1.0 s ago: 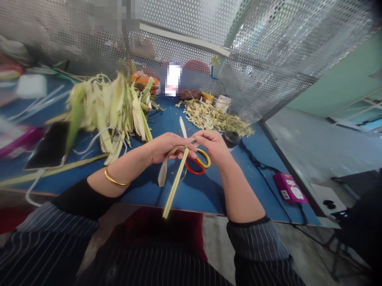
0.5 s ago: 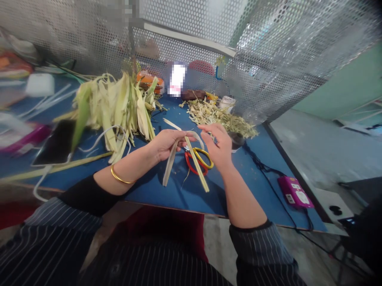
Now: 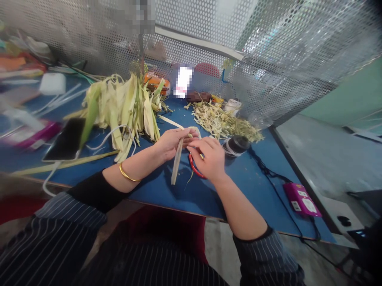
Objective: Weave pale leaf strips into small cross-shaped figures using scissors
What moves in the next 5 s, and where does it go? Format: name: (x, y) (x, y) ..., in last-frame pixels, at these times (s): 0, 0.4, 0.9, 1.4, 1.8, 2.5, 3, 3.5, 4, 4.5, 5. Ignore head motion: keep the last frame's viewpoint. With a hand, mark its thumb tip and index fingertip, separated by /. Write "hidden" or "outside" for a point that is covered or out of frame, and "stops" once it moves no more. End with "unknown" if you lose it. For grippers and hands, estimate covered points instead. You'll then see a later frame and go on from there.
woven pale leaf strip figure: (187, 135) (203, 153) (184, 138) (186, 137) (194, 140) (197, 139) (191, 137) (198, 145) (197, 140) (190, 134) (194, 139)
left hand: (191, 129)/(195, 131) (211, 164)/(210, 170) (191, 132)/(193, 131) (193, 135)/(196, 133) (197, 136)/(203, 139) (201, 139)/(203, 136) (196, 137)/(198, 137) (201, 152)/(200, 153) (200, 145)/(199, 146) (198, 137)/(194, 136) (200, 142)/(198, 141)
right hand: (190, 147)/(189, 146) (205, 138)/(199, 147) (187, 156)/(182, 154) (182, 158)/(172, 154) (206, 138)/(205, 139) (204, 136)/(203, 145) (198, 146)/(194, 142) (201, 138)/(206, 147) (203, 138)/(208, 147) (212, 138)/(208, 136) (228, 130)/(218, 133)

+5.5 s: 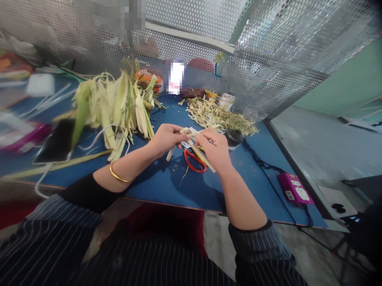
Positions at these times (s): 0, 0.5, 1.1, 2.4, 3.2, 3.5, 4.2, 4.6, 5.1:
woven pale leaf strip figure: (187, 135) (188, 137) (190, 142) (195, 152) (193, 141) (190, 136) (182, 124) (179, 123) (181, 129)
left hand: (192, 138)/(192, 137) (192, 141)/(192, 142) (192, 147)/(191, 152) (203, 158)/(197, 164) (199, 144)/(193, 151) (196, 138)/(195, 142) (187, 123)/(191, 124) (186, 122)/(189, 124) (189, 127)/(187, 133)
right hand: (197, 135)/(197, 146) (193, 137)/(197, 149) (192, 135)/(195, 140) (218, 123)/(214, 126) (203, 128)/(201, 133) (206, 126)/(203, 128) (181, 140)/(180, 144) (180, 143)/(182, 148) (206, 129)/(205, 131)

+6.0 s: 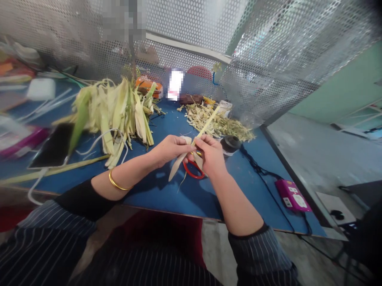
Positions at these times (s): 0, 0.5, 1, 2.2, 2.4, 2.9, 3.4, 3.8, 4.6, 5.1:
left hand: (197, 149)/(193, 157) (191, 135)/(195, 145) (193, 142)/(195, 151) (197, 150)/(197, 158) (192, 141)/(191, 149) (193, 146)/(191, 149) (194, 145)/(189, 147) (193, 139)/(190, 145) (195, 150)/(192, 155) (192, 144)/(192, 149)
right hand: (195, 139)/(199, 144) (201, 133)/(196, 142) (204, 134)/(202, 136) (195, 137)/(192, 144) (197, 139)/(193, 143) (196, 141)/(194, 145) (196, 141)/(196, 145) (197, 141)/(195, 144) (190, 143)/(191, 146) (205, 136)/(202, 137)

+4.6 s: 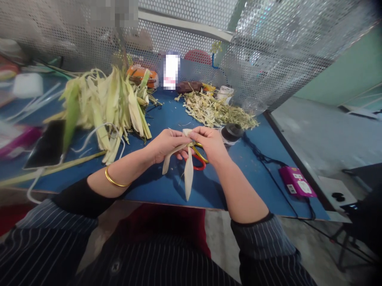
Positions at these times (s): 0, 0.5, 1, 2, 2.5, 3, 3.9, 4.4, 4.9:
woven pale leaf strip figure: (189, 141) (187, 136) (183, 128) (183, 126) (182, 126) (190, 137) stops
left hand: (194, 141)/(191, 147) (190, 134)/(190, 140) (190, 131)/(190, 131) (185, 125)/(184, 127) (186, 128)/(183, 130) (193, 137)/(190, 141) (191, 137)/(187, 140) (193, 138)/(187, 140) (191, 142)/(191, 143)
right hand: (189, 133)/(190, 137) (204, 125)/(200, 126) (180, 146)/(178, 149) (190, 134)/(190, 134) (192, 128)/(189, 139) (195, 129)/(199, 135) (192, 131)/(197, 139) (190, 131)/(195, 140) (189, 132)/(190, 136)

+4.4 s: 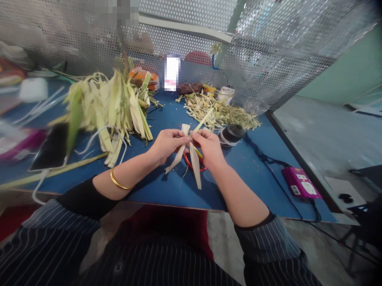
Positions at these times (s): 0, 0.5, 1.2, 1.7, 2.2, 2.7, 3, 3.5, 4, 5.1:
woven pale leaf strip figure: (190, 138) (189, 139) (188, 140) (184, 144) stops
broad green corn husk leaf: (75, 120) (75, 120) (75, 120) (75, 120) (71, 116) (66, 115) (58, 119) (68, 104) (107, 86) (99, 88)
left hand: (194, 139)/(188, 141) (192, 143)/(192, 144) (183, 149)/(184, 142) (71, 138)/(50, 149) (74, 141)/(53, 138) (77, 144)/(55, 143) (77, 144)/(52, 138) (68, 97)/(58, 101) (116, 111)/(118, 96) (48, 125)/(55, 118)
right hand: (191, 132)/(196, 141) (190, 133)/(191, 138) (190, 135)/(191, 139) (186, 138)/(187, 142) (186, 139)/(187, 143) stops

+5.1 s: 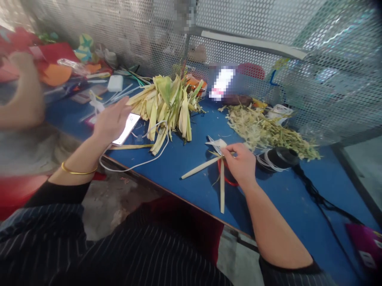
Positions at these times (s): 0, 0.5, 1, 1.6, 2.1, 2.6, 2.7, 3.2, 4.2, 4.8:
left hand: (128, 111)/(130, 106) (129, 124)/(127, 116) (92, 129)/(103, 121) (124, 142)/(118, 123) (122, 139)/(115, 121) (115, 140)/(112, 124) (117, 140)/(113, 124) (114, 139)/(109, 123) (118, 141)/(112, 124) (104, 144)/(101, 127)

